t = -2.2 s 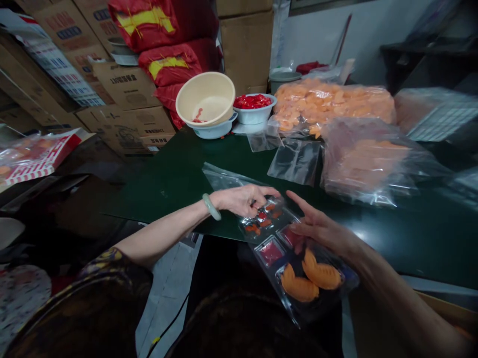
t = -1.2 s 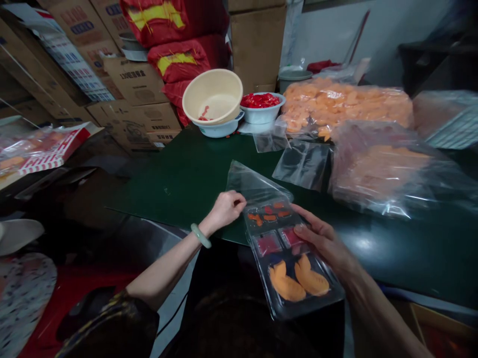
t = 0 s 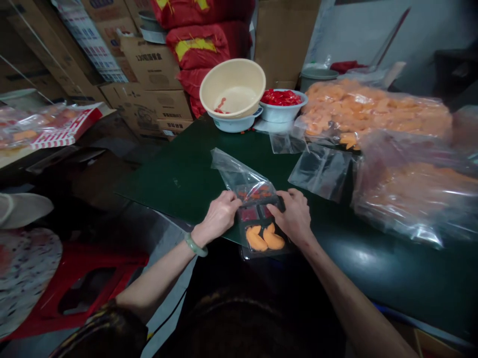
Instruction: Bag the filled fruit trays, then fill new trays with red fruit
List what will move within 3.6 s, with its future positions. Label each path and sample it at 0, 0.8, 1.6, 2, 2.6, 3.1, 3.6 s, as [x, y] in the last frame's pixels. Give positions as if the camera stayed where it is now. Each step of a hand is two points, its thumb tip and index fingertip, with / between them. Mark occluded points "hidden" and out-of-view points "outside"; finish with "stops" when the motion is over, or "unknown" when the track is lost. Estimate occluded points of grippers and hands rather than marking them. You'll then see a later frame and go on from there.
clear tray filled with orange and red fruit: [261, 223] [248, 218] [241, 223] [239, 230] [243, 196] [235, 178] [236, 178]
left hand: [236, 206]/[240, 210] [232, 204]/[237, 208] [220, 208]/[231, 211] [224, 206]/[229, 209] [219, 205]/[227, 207] [213, 213]/[222, 214] [225, 197]/[215, 189]
right hand: [271, 208]/[276, 194] [255, 248]/[257, 220] [259, 214]/[254, 182] [253, 266]/[246, 218] [249, 225]/[246, 209] [244, 197]/[240, 198] [248, 198]/[250, 195]

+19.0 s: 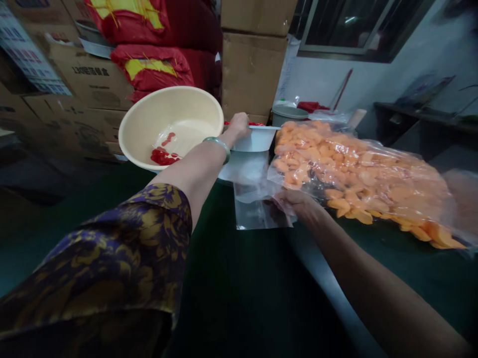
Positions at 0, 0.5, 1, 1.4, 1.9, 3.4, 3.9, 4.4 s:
pale blue bowl of red fruit: [252, 136] [248, 141] [250, 148] stops
empty clear plastic tray: hidden hidden hidden hidden hidden hidden [132, 224] [135, 196]
left hand: [248, 129]/[246, 127] [263, 161]/[261, 151] [276, 254]/[276, 238] outside unknown

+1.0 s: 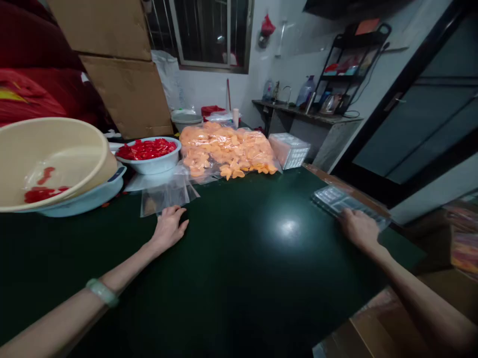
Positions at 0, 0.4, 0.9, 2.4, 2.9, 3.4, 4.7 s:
stack of empty clear trays: [350, 208] [250, 246] outside hidden hidden hidden hidden
left hand: [186, 220]/[187, 212] [244, 246]/[245, 256] [100, 355]/[127, 305] outside unknown
right hand: [338, 218]/[342, 217] [247, 258]/[242, 255] [170, 305]/[189, 275] outside [13, 272]/[14, 280] outside [91, 251]/[109, 245]

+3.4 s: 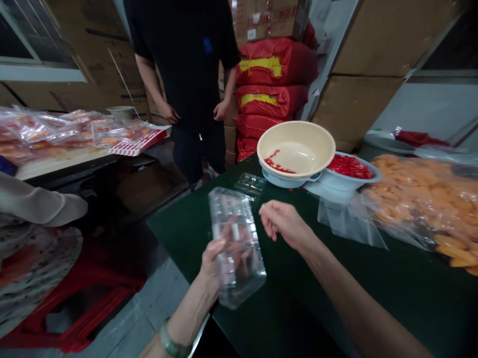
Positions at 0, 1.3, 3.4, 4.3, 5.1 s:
stack of empty clear trays: [236, 246] [235, 240] [108, 263] [176, 279] outside
empty clear plastic tray: hidden [290, 229] [263, 200] stops
empty clear plastic tray: hidden hidden hidden [233, 275] [222, 250]
left hand: [225, 241]/[241, 217] [218, 232]/[240, 216] [73, 283]/[131, 224] [170, 294]/[196, 234] [254, 318]/[277, 269]
right hand: [257, 208]/[262, 214] [311, 225]/[323, 232] [214, 223]/[211, 227] [246, 298]/[254, 309] [247, 355]/[267, 357]

